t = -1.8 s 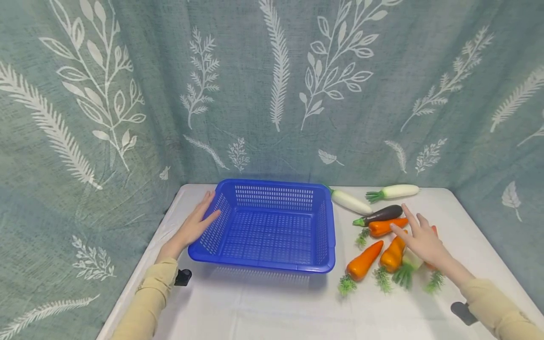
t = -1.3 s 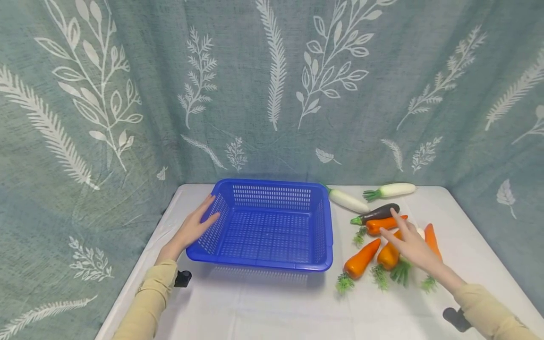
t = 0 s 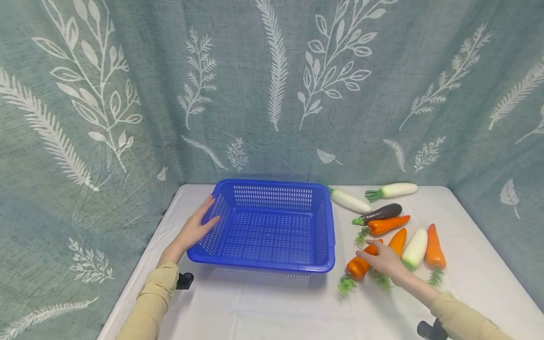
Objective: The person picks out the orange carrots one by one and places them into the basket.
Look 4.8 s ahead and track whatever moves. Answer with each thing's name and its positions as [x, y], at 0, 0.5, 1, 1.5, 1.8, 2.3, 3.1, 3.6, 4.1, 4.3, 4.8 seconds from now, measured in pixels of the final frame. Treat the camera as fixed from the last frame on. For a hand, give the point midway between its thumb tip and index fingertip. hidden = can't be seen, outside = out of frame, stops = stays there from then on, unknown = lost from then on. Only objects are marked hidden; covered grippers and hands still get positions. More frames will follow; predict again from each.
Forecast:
orange carrot with green leaves: [363, 261] [360, 259] [359, 259] [360, 259] [361, 258] [361, 256] [362, 240] [359, 225] [349, 218] [345, 216] [328, 214]
right hand: [349, 243] [342, 249] [340, 249] [341, 248] [342, 248] [344, 245] [346, 229] [341, 215] [333, 207] [329, 205] [315, 203]

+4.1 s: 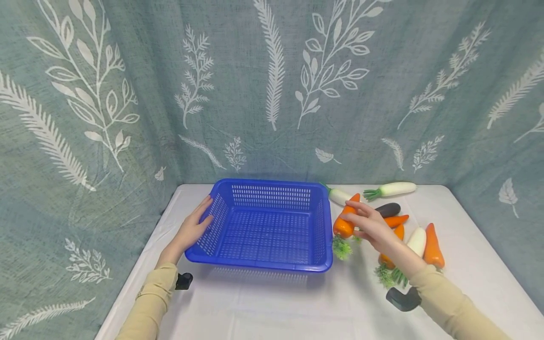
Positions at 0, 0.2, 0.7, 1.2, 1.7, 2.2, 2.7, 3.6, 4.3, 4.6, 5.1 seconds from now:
orange carrot with green leaves: [347, 217] [343, 215] [326, 214] [311, 214] [298, 216] [290, 221] [286, 225] [283, 230] [267, 231] stops
right hand: [331, 207] [327, 205] [313, 203] [298, 205] [286, 208] [278, 212] [274, 216] [268, 225] [262, 232] [257, 234] [256, 233]

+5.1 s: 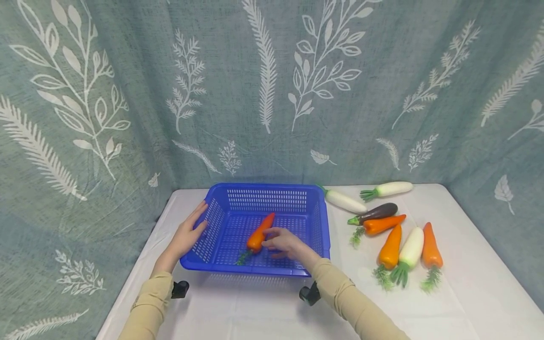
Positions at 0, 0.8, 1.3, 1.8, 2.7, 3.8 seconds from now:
right hand: [252, 237] [252, 237] [254, 231] [260, 226] [277, 219] [319, 210]

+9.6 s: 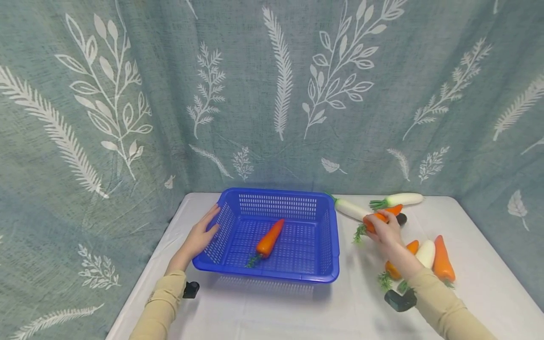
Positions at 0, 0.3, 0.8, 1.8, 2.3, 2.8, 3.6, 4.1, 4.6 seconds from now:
orange carrot with green leaves: [382, 217] [376, 215] [367, 214] [334, 213] [318, 214] [305, 219] [294, 228] [286, 236] [283, 238]
right hand: [359, 212] [354, 210] [346, 209] [317, 210] [300, 213] [288, 217] [277, 225] [269, 234] [266, 238]

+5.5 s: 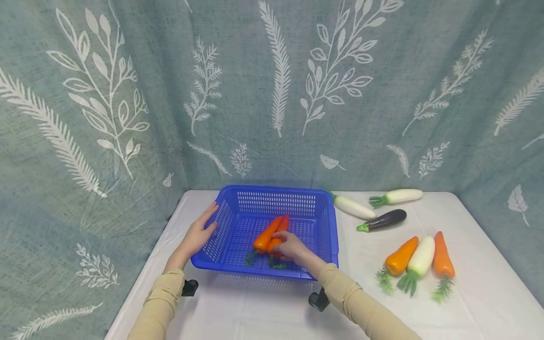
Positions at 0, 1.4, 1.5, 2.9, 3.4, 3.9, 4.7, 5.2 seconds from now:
right hand: [262, 241] [260, 241] [260, 240] [265, 224] [267, 220] [276, 218] [308, 218] [335, 214]

